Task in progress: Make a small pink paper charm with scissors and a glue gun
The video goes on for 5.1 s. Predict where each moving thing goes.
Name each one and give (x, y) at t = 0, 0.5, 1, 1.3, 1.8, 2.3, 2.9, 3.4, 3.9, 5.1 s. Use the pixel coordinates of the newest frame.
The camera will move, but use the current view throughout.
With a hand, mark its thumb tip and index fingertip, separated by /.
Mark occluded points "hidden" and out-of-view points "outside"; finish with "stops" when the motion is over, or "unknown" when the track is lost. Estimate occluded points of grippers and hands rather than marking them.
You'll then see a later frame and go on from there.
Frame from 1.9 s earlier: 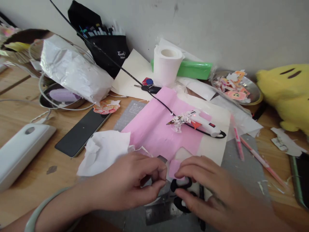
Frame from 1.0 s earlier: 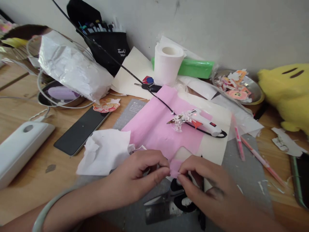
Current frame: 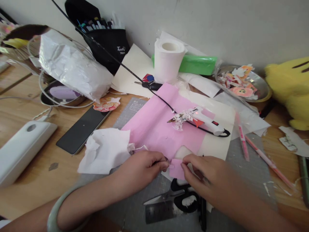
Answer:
small pink paper charm: (177, 168) (176, 169) (176, 168) (176, 167) (176, 167) (176, 168) (176, 167) (176, 167) (180, 169) (194, 181)
left hand: (166, 163)/(163, 175) (167, 164)/(163, 174) (167, 164)/(163, 175) (168, 164)/(163, 174) (169, 163)/(161, 174) (168, 163)/(160, 173) (168, 164)/(161, 173) (168, 165)/(160, 174) (160, 173)/(154, 175) (161, 174)/(156, 175)
right hand: (186, 166)/(183, 170) (185, 172)/(179, 173) (182, 175)/(180, 179) (182, 174)/(179, 178) (182, 177)/(179, 178) (182, 176)/(180, 178) (182, 176)/(180, 177) (182, 176)/(180, 178) (193, 174)/(190, 177) (197, 170)/(198, 175)

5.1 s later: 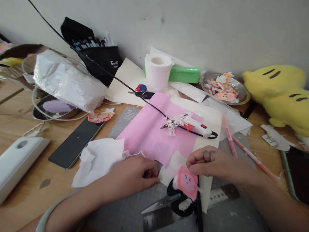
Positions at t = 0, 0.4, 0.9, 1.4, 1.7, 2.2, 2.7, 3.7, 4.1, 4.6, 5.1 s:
small pink paper charm: (186, 182) (178, 184) (175, 182) (174, 185) (172, 183) (173, 164) (168, 167) (159, 163) (157, 160) (151, 154) (150, 157)
white hot glue gun: (189, 126) (189, 126) (189, 126) (189, 126) (189, 126) (189, 126) (189, 126) (187, 122) (204, 108) (202, 137) (200, 145)
left hand: (156, 180)/(152, 182) (162, 166)/(161, 174) (163, 168)/(161, 176) (157, 154)/(163, 170) (157, 158)/(163, 175) (163, 170)/(163, 167) (166, 179)/(163, 163) (155, 168)/(158, 164) (150, 164)/(154, 160) (146, 157)/(147, 152) (146, 158)/(147, 155)
right hand: (188, 171)/(190, 177) (182, 173)/(183, 177) (177, 173)/(180, 177) (177, 175)/(178, 181) (176, 173)/(177, 179) (181, 160)/(178, 166) (179, 169)/(175, 170) (192, 127)/(194, 118) (202, 125)/(201, 126) (192, 149)/(202, 142) (194, 152)/(201, 153)

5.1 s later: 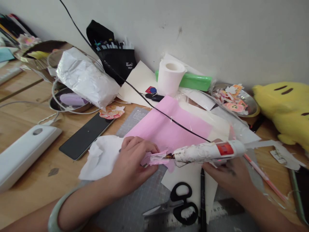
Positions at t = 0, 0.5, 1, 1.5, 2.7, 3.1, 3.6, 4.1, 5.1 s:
small pink paper charm: (158, 159) (159, 159) (159, 159) (161, 160) (157, 158) (157, 158) (159, 162) (166, 168) (167, 166)
white hot glue gun: (208, 153) (206, 154) (206, 154) (208, 153) (212, 150) (211, 150) (215, 138) (230, 121) (229, 122)
left hand: (154, 160)/(156, 156) (154, 158)/(156, 155) (153, 158)/(156, 154) (152, 160)/(157, 157) (151, 157)/(154, 156) (150, 158)/(153, 157) (152, 161)/(159, 160) (167, 176)/(160, 157) (171, 192)/(171, 174)
right hand: (201, 159)/(209, 161) (204, 157)/(208, 160) (203, 157)/(206, 160) (203, 156)/(208, 157) (209, 154)/(215, 164) (205, 156)/(209, 158) (207, 146)/(221, 153) (215, 134)/(222, 140) (215, 132)/(221, 142)

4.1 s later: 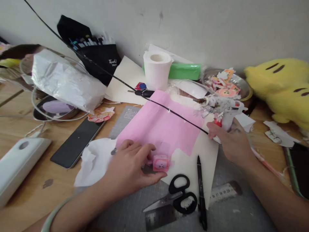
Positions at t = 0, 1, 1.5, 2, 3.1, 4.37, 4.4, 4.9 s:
small pink paper charm: (161, 164) (162, 161) (162, 160) (163, 162) (160, 162) (158, 174) (158, 175) (155, 170)
white hot glue gun: (221, 107) (221, 108) (220, 108) (219, 109) (218, 110) (216, 111) stops
left hand: (162, 171)/(154, 154) (167, 186)/(166, 169) (167, 181)/(169, 167) (161, 169)/(168, 169) (156, 165)/(158, 155) (155, 176)/(157, 176) (154, 177)/(157, 177) (160, 173)/(164, 170)

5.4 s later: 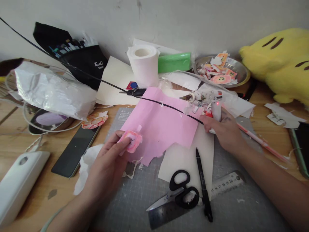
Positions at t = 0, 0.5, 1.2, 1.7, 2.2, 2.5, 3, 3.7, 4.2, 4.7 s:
small pink paper charm: (132, 141) (134, 141) (148, 153) (157, 170) (150, 164) (150, 160) (149, 161) (150, 165) stops
white hot glue gun: (209, 102) (206, 105) (203, 107) (186, 113) stops
black-handled scissors: (173, 195) (173, 195) (173, 195) (173, 195) (169, 198) (169, 198) (188, 176) (179, 182) (178, 180) (177, 177)
left hand: (129, 137)/(130, 140) (134, 137)/(130, 132) (149, 151)/(146, 146) (158, 166)/(149, 164) (151, 154)/(153, 154) (152, 150)/(154, 150) (155, 155)/(152, 154) (157, 160)/(154, 159) stops
right hand: (199, 115)/(210, 121) (197, 117)/(210, 121) (194, 119)/(202, 116) (189, 147)/(191, 145) (187, 197)/(184, 202) (185, 196)/(177, 190) (185, 207)/(186, 190) (175, 206)/(186, 212) (176, 188)/(183, 208) (174, 188)/(189, 204)

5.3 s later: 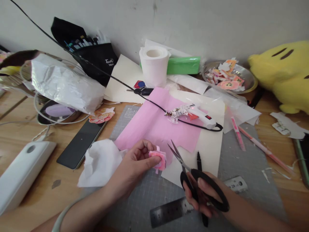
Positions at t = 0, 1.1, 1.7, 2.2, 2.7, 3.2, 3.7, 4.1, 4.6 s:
small pink paper charm: (157, 160) (159, 158) (150, 151) (157, 160) (157, 160) (156, 158) (155, 156) (160, 162) (165, 167)
black-handled scissors: (187, 171) (186, 172) (186, 180) (183, 180) (182, 177) (181, 175) (187, 170) (199, 147) (197, 145)
left hand: (164, 157)/(151, 155) (162, 157)/(156, 151) (156, 149)/(146, 142) (164, 158)/(151, 153) (162, 156)/(150, 154) (162, 155)/(150, 153) (160, 152)/(153, 151) (163, 160)/(161, 146) (170, 167)/(162, 155)
right hand: (194, 178)/(189, 198) (192, 179)/(188, 200) (185, 195)/(199, 213) (182, 196)/(192, 209) (183, 188)/(191, 205) (182, 184)/(188, 204) (189, 175)/(191, 195) (202, 162)/(204, 160) (202, 161)/(198, 152)

